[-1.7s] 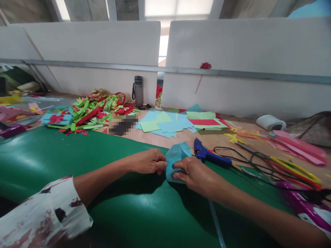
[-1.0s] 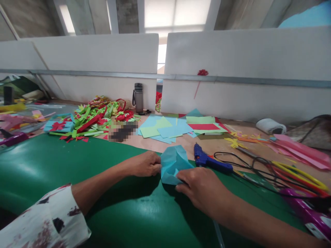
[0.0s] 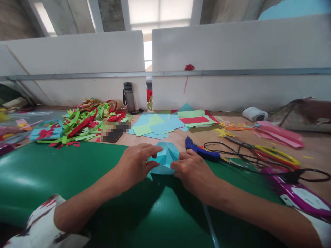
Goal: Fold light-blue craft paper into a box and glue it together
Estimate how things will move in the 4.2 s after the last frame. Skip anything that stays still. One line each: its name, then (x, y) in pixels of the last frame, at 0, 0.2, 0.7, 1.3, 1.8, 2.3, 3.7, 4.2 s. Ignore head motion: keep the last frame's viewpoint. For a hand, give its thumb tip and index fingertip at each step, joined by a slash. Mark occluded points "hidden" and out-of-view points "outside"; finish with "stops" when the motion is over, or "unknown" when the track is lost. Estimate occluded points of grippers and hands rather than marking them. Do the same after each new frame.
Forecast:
light-blue folded craft paper: (165, 158) (167, 157) (166, 156) (172, 142) (169, 149) (166, 154) stops
left hand: (157, 164)/(164, 153) (162, 174)/(174, 161) (156, 170)/(166, 164) (152, 137)/(149, 131) (169, 161)/(173, 152) (161, 155)/(165, 137) (158, 167)/(163, 169) (159, 166)/(163, 167)
right hand: (176, 169)/(176, 174) (177, 172)/(174, 176) (176, 172)/(173, 174) (174, 145)/(179, 154) (169, 149)/(168, 154) (171, 159)/(178, 164) (184, 168)/(181, 169) (179, 168)/(178, 168)

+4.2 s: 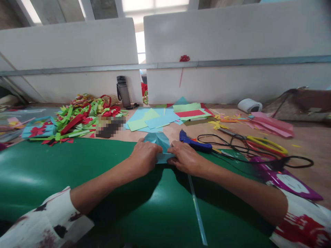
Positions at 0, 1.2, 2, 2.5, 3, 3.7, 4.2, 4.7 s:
left hand: (152, 158)/(156, 159) (155, 158)/(159, 161) (157, 168)/(158, 173) (155, 164)/(155, 168) (157, 162)/(155, 166) (159, 164)/(160, 168) (157, 163)/(156, 168) (158, 164)/(157, 169)
right hand: (171, 160)/(171, 160) (178, 158)/(171, 162) (180, 159)/(168, 162) (177, 161)/(173, 164) (175, 163)/(172, 164) (176, 156)/(172, 162) stops

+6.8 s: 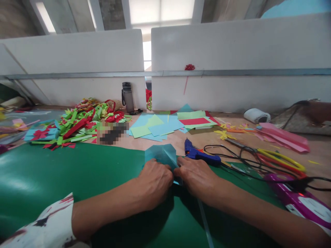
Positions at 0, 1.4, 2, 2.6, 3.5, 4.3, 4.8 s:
light-blue folded craft paper: (163, 159) (163, 155) (165, 156) (160, 154) (157, 154) (155, 154) (153, 154)
left hand: (165, 183)/(165, 187) (163, 176)/(163, 180) (151, 167)/(151, 169) (153, 169)/(154, 169) (144, 166)/(149, 169) (144, 166)/(150, 166) (139, 159)/(143, 161)
right hand: (184, 176)/(179, 181) (180, 174)/(175, 175) (181, 167)/(181, 166) (168, 172)/(166, 172) (157, 175)/(157, 175) (154, 174)/(156, 175) (152, 175)/(153, 173)

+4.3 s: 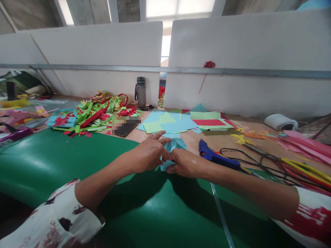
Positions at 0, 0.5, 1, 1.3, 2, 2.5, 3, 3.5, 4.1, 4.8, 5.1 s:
light-blue folded craft paper: (171, 152) (170, 152) (169, 152) (170, 153) (168, 155) (180, 155) (181, 157) (183, 156) (183, 156) (182, 153) (183, 153)
left hand: (160, 162)/(166, 164) (156, 155)/(160, 157) (153, 163)/(156, 163) (156, 164)/(155, 163) (151, 157)/(155, 158) (170, 161)/(179, 159) (168, 159)/(174, 156) (172, 168)/(171, 167) (175, 162)/(168, 163) (179, 170)/(181, 174) (178, 168)/(179, 170)
right hand: (170, 172)/(171, 173) (168, 173)/(168, 171) (168, 174)/(164, 170) (169, 175)/(163, 167) (174, 175)/(172, 172) (176, 166)/(177, 167) (193, 169)/(190, 172) (195, 167)/(192, 167) (197, 163)/(196, 170) (196, 170)/(192, 172) (199, 174)/(190, 172)

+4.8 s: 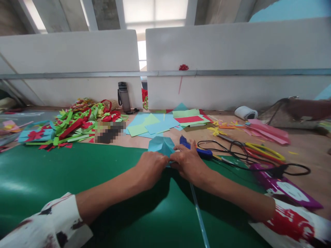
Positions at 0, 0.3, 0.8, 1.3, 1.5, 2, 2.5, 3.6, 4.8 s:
left hand: (160, 165)/(162, 169) (159, 164)/(161, 166) (157, 163)/(159, 166) (149, 166)/(151, 165) (155, 166)/(155, 166) (153, 166)/(152, 167) (148, 165)/(146, 167) (150, 166)/(158, 165) (149, 163)/(153, 166)
right hand: (175, 163)/(171, 165) (177, 166)/(170, 165) (174, 166)/(172, 167) (174, 165)/(170, 168) (167, 166)/(168, 167) (171, 163)/(168, 165) (174, 161)/(171, 165) (167, 168)/(165, 170) (163, 171)/(169, 172)

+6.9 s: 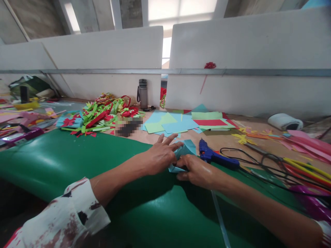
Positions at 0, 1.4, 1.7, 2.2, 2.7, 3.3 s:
left hand: (172, 163)/(172, 166) (167, 168)/(174, 168) (166, 165)/(175, 169) stops
right hand: (181, 179)/(185, 178) (180, 180)/(178, 177) (181, 180)/(184, 179) (180, 180)/(184, 179) (180, 181)/(186, 180) (180, 178)/(187, 178)

